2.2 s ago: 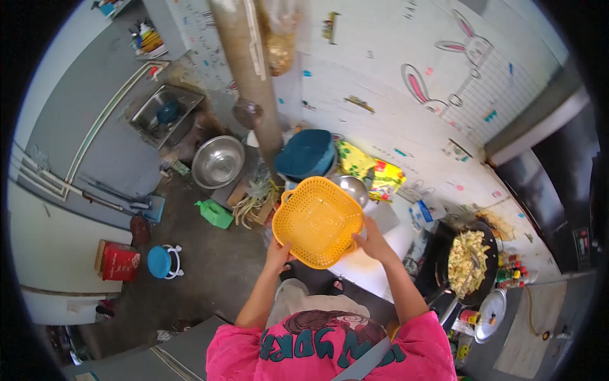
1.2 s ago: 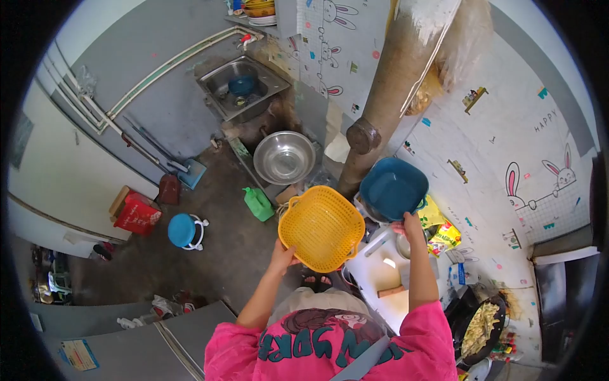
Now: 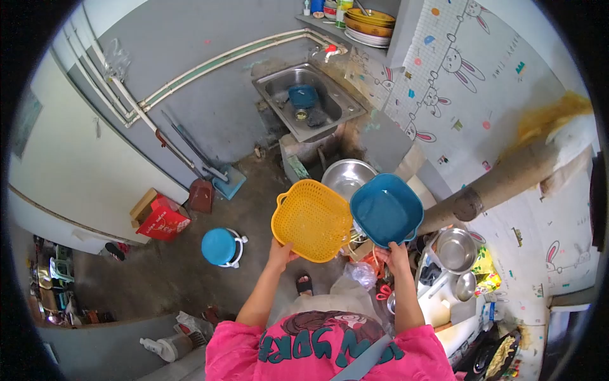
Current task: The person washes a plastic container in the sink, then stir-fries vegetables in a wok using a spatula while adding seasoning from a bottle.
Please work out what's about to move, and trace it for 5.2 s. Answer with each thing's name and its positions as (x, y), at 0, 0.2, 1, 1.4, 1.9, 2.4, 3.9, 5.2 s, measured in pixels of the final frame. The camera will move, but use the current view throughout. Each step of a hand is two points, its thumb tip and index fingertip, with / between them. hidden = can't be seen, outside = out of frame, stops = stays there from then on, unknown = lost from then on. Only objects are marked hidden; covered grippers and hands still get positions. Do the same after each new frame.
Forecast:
yellow plastic colander: (312, 221) (305, 201) (291, 103) (292, 87) (303, 96) (301, 91) (309, 90) (344, 161)
large teal plastic basin: (386, 210) (374, 190) (353, 102) (348, 86) (320, 66) (332, 79) (351, 115) (364, 174)
left hand: (292, 241)/(288, 233) (286, 218)/(282, 211) (275, 111)/(270, 104) (274, 84)/(282, 76) (290, 91)/(299, 87) (285, 88)/(293, 81) (288, 88)/(288, 84) (333, 160)/(336, 157)
right hand: (390, 243)/(389, 236) (380, 223)/(380, 217) (352, 129)/(357, 127) (340, 110)/(353, 110) (327, 92)/(341, 78) (331, 105)/(350, 93) (338, 132)/(351, 134) (351, 190)/(350, 193)

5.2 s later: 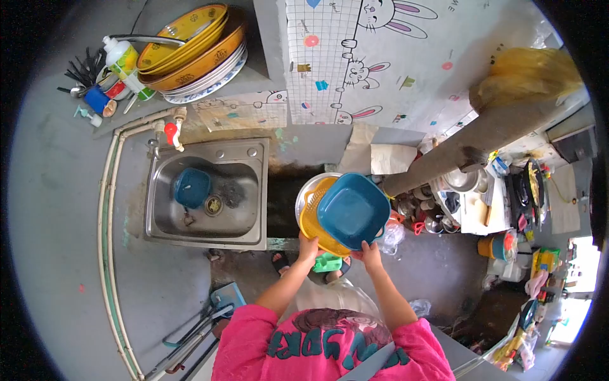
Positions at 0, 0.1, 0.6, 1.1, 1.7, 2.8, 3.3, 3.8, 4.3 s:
yellow plastic colander: (320, 217) (326, 224) (335, 218) (332, 214) (330, 212) stops
large teal plastic basin: (353, 211) (347, 216) (336, 215) (332, 212) (329, 211) stops
small teal plastic basin: (191, 188) (191, 188) (191, 188) (191, 188) (191, 188) (191, 188) (192, 188) (189, 191) (178, 187)
left hand: (317, 235)/(312, 226) (321, 237)/(317, 228) (327, 235)/(323, 231) (326, 234)/(324, 229) (316, 224)/(323, 229) (192, 213)/(196, 214) (194, 204)/(193, 206) (186, 208)/(186, 208) (171, 200)/(172, 201)
right hand: (363, 240)/(361, 239) (362, 242)/(361, 241) (352, 238)/(366, 228) (349, 233)/(353, 227) (340, 226)/(350, 217) (201, 208)/(208, 205) (196, 198)/(199, 196) (197, 204)/(202, 200) (191, 199)/(194, 195)

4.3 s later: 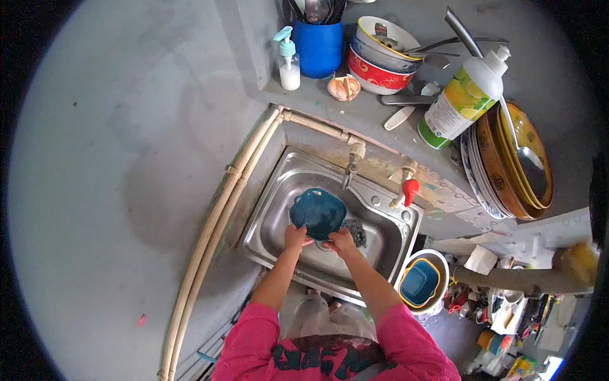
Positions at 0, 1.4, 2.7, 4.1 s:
small teal plastic basin: (318, 213) (343, 249) (372, 262) (360, 250)
left hand: (305, 227)/(304, 226) (326, 264)/(322, 251) (343, 277)/(348, 254) (335, 255)/(335, 248)
right hand: (329, 235)/(331, 230) (355, 275)/(357, 267) (368, 283)/(370, 273) (374, 269)/(377, 259)

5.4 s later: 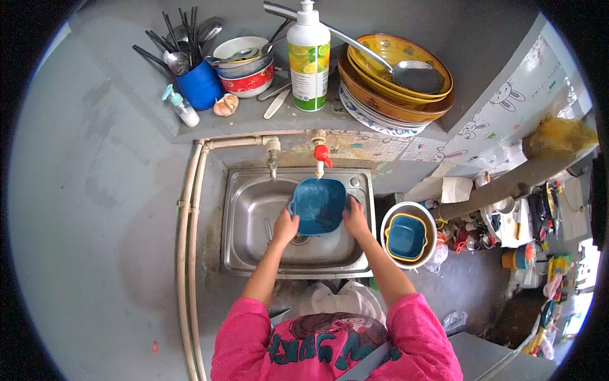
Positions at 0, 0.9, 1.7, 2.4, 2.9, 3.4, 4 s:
left hand: (295, 214)/(292, 198) (312, 190)/(306, 178) (321, 203)/(305, 190) (316, 183)/(316, 175) (321, 220)/(312, 200) (289, 200)/(298, 200) (309, 199)/(309, 195)
right hand: (344, 213)/(350, 196) (326, 204)/(323, 204) (343, 193)/(337, 192) (327, 192)/(325, 199) (337, 191)/(330, 191) (352, 197)/(345, 198) (313, 198)/(318, 182)

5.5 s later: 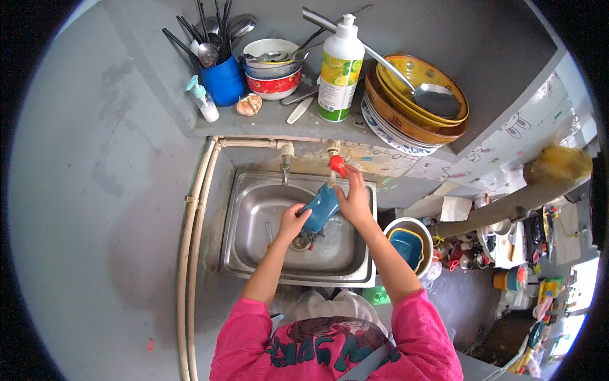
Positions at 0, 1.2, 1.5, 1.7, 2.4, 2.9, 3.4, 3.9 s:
small teal plastic basin: (320, 208) (328, 228) (325, 229) (327, 226) (353, 239) (409, 256) (404, 259) (400, 254)
left hand: (310, 210)/(308, 207) (306, 253)/(301, 231) (301, 238)/(295, 230) (302, 239)/(297, 231) (335, 245)/(330, 238) (397, 259)/(396, 253) (394, 261)/(394, 255) (391, 258)/(390, 254)
right hand: (337, 188)/(346, 168) (350, 241)/(348, 237) (352, 240)/(352, 228) (358, 240)/(356, 222) (381, 250)/(381, 243) (425, 270)/(423, 276) (417, 275)/(421, 272) (411, 268)/(415, 266)

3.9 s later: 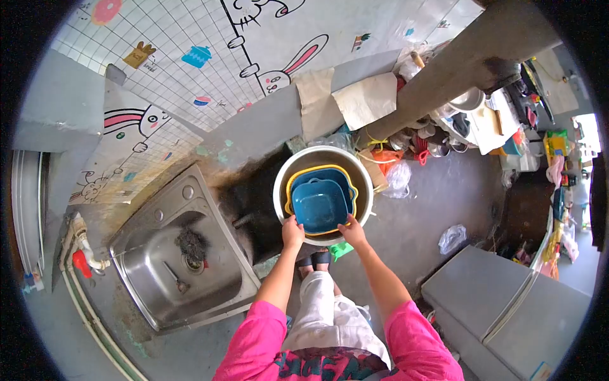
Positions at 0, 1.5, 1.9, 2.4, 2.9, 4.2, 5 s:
metal spatula: hidden (537, 91) (537, 91) (537, 91) (537, 91) (553, 92) (555, 97)
left hand: (301, 224)/(298, 219) (485, 236)/(474, 228) (530, 226)/(517, 221) (550, 175)/(541, 178) (552, 134)/(544, 137) (549, 116)/(545, 103) (549, 115)/(545, 103)
right hand: (337, 225)/(348, 214) (507, 261)/(504, 246) (540, 258)/(533, 247) (558, 209)/(552, 200) (567, 165)/(561, 157) (564, 113)/(563, 107) (567, 115)/(565, 109)

